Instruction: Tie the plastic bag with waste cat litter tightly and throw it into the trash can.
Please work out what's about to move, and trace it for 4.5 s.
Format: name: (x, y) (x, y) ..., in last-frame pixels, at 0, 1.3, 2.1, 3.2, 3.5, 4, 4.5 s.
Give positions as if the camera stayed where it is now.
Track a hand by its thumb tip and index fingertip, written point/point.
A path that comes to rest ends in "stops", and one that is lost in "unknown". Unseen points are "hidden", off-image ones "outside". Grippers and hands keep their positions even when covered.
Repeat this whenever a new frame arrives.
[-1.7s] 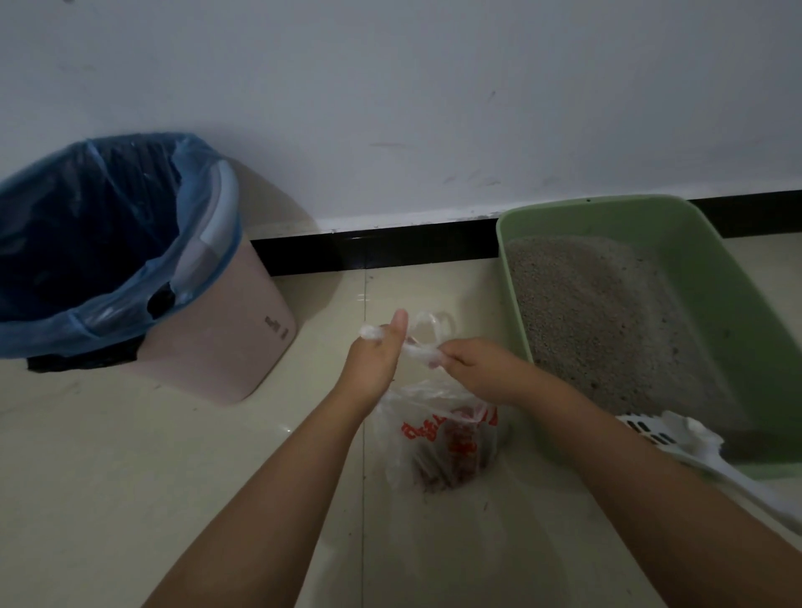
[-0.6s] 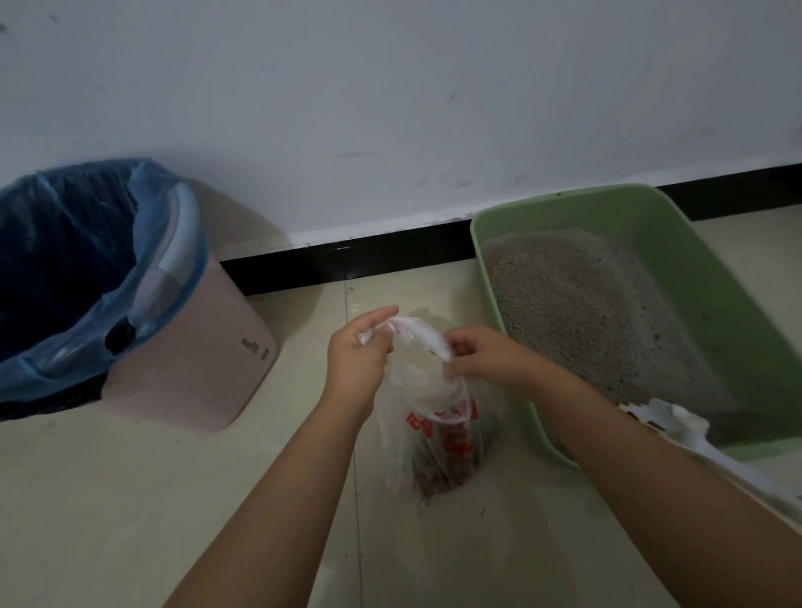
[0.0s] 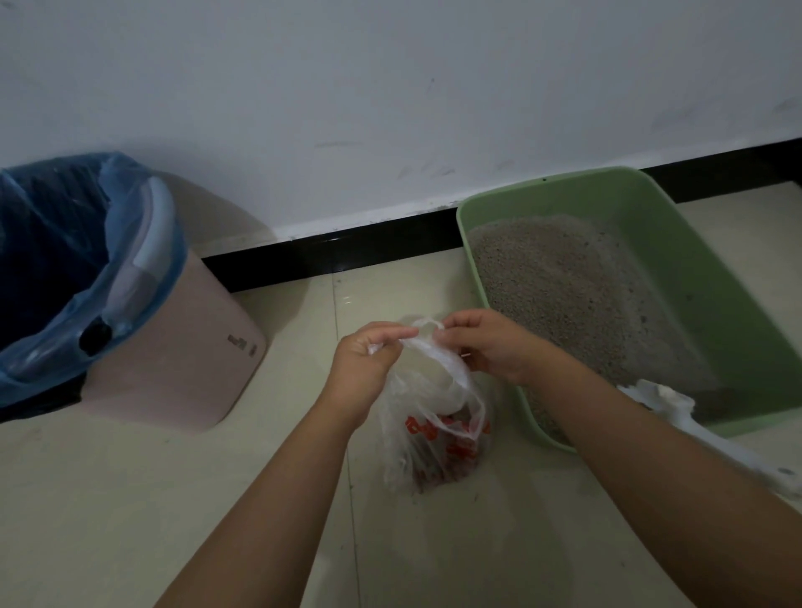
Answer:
small translucent plastic bag of waste litter: (434, 424) (440, 435) (427, 440) (425, 475) (427, 472) (448, 463) (442, 461)
left hand: (397, 337)/(417, 321) (411, 381)/(380, 425) (341, 375)/(346, 421) (393, 434)/(393, 448) (397, 400)/(402, 405) (449, 365)/(458, 396) (448, 373)/(435, 417)
right hand: (431, 341)/(433, 343) (487, 319)/(500, 334) (462, 409)/(479, 405) (511, 428)/(512, 431) (485, 391)/(483, 397) (509, 314)/(516, 362) (476, 314)/(463, 333)

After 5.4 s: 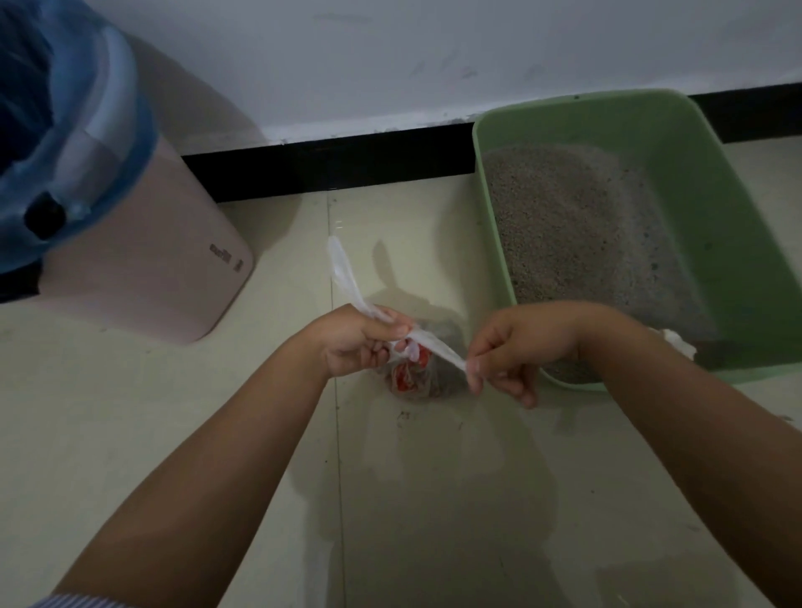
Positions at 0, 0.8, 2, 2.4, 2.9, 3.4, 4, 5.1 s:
small translucent plastic bag of waste litter: (420, 365) (417, 367) (424, 372) (426, 380) (427, 383) (410, 395) (388, 386) (204, 189)
left hand: (416, 343)/(414, 348) (385, 319)/(387, 325) (397, 337)/(402, 319) (405, 352)/(398, 350) (417, 341)/(419, 343) (333, 290)/(357, 321) (298, 296)/(309, 337) (208, 141)/(185, 157)
right hand: (469, 369)/(481, 390) (417, 338)/(428, 351) (437, 358)/(453, 369) (437, 330)/(434, 319) (420, 329)/(417, 335) (422, 363)/(428, 367) (385, 401)/(404, 393) (304, 148)/(295, 153)

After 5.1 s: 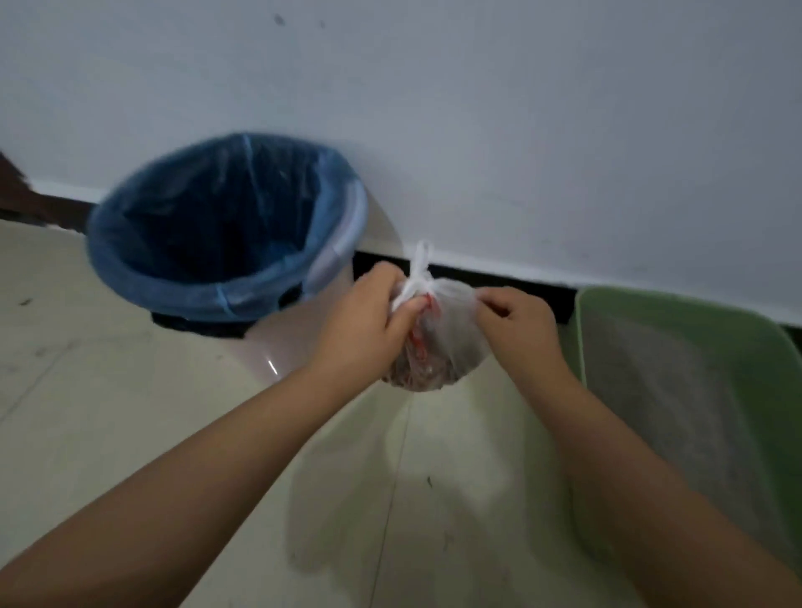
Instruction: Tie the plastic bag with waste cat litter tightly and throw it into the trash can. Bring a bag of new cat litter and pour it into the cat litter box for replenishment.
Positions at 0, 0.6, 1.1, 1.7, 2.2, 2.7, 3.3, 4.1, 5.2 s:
small translucent plastic bag of waste litter: (434, 333) (225, 216) (220, 266) stops
left hand: (422, 287)/(404, 293) (208, 155)/(196, 170) (228, 240)/(222, 245) (418, 311)/(417, 281) (499, 352)/(483, 294) unknown
right hand: (471, 298)/(458, 296) (296, 221)/(317, 227) (303, 215)/(317, 220) (459, 326)/(460, 280) (614, 373)/(609, 321) unknown

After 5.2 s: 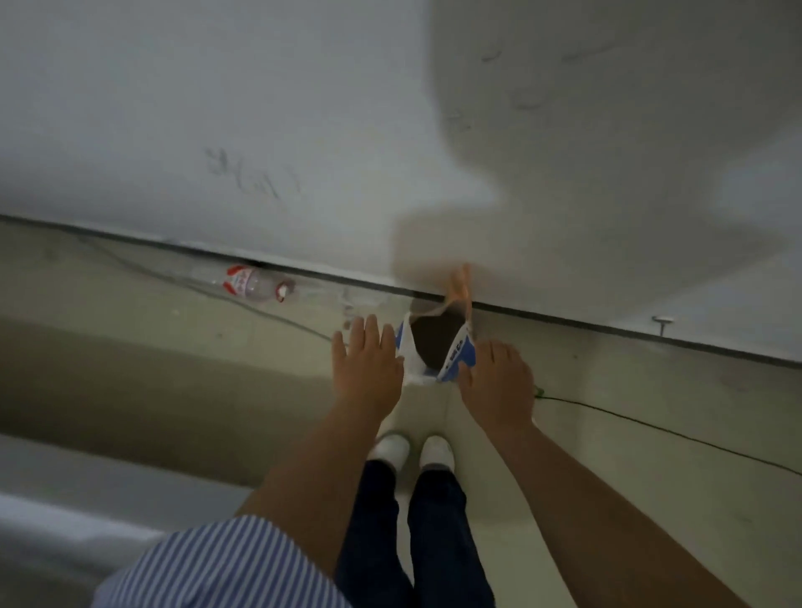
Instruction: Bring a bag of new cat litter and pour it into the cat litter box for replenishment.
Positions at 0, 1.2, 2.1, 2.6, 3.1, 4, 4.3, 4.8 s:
blue, white and orange cat litter bag: (437, 338) (487, 450) outside outside outside outside outside outside
left hand: (400, 349)/(387, 310) (532, 405)/(520, 398) outside outside outside outside outside outside
right hand: (464, 381)/(476, 375) (591, 532)/(560, 540) outside outside outside outside outside outside

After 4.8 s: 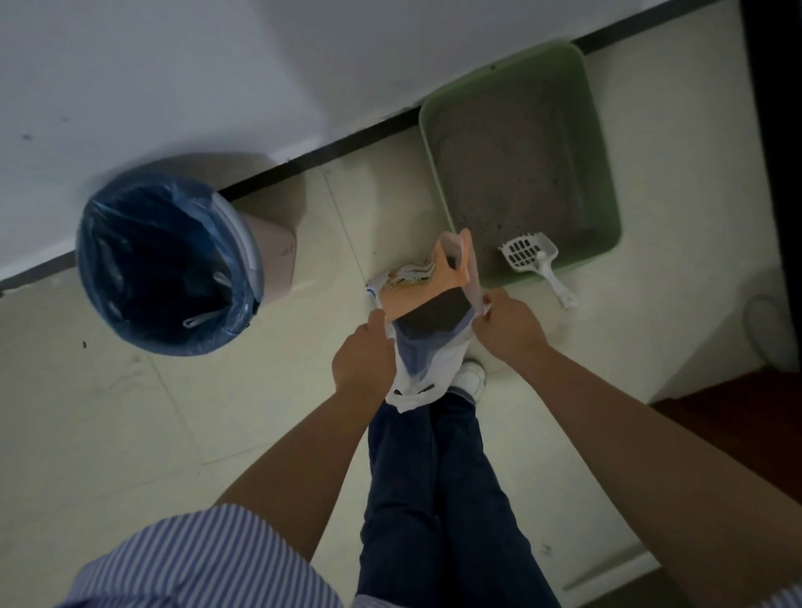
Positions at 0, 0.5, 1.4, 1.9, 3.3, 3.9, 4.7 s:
blue, white and orange cat litter bag: (425, 321) (438, 322) (454, 316) (461, 332) (743, 90) (800, 276) outside
left hand: (387, 331)/(376, 309) (365, 323)/(375, 302) (401, 322)/(396, 307) (412, 339)/(397, 339) outside (670, 151)/(612, 176) outside
right hand: (481, 314)/(486, 300) (532, 322)/(520, 317) (540, 318)/(524, 313) (540, 352)/(536, 338) (781, 244)/(740, 255) outside outside

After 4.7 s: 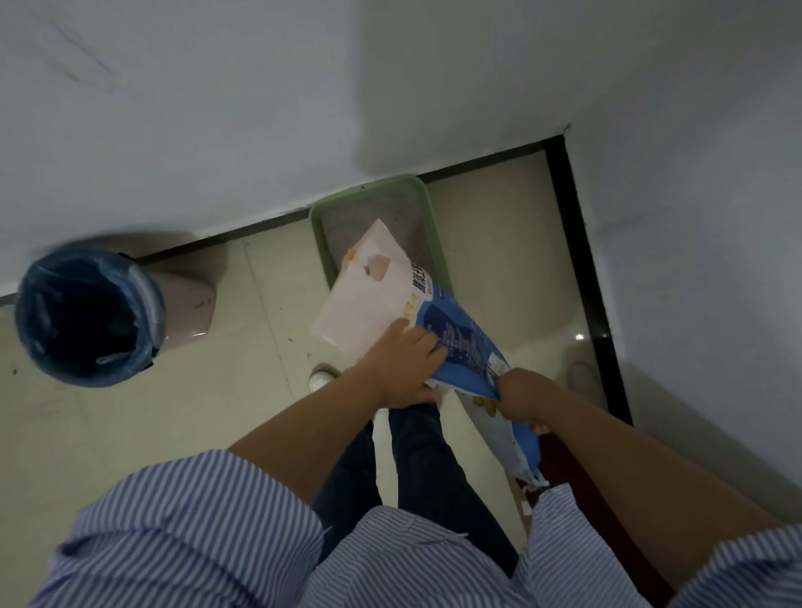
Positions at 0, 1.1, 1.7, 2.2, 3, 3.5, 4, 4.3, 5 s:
blue, white and orange cat litter bag: (445, 341) (409, 332) (436, 344) (431, 332) (433, 332) (426, 330) (456, 312) (458, 304) (458, 321)
left hand: (437, 393)/(439, 344) (359, 340)/(371, 332) (399, 318)/(406, 306) (386, 313)/(391, 310) (386, 314)/(392, 310) (342, 340)/(372, 332) (402, 313)/(410, 299) (403, 302)/(409, 291) (403, 333)/(409, 323)
right hand: (507, 406)/(512, 412) (475, 386)/(472, 383) (488, 406)/(490, 405) (487, 400)/(489, 401) (482, 405)/(479, 412) (492, 387)/(491, 389) (521, 365)/(516, 372) (523, 355)/(523, 362) (536, 368)/(549, 389)

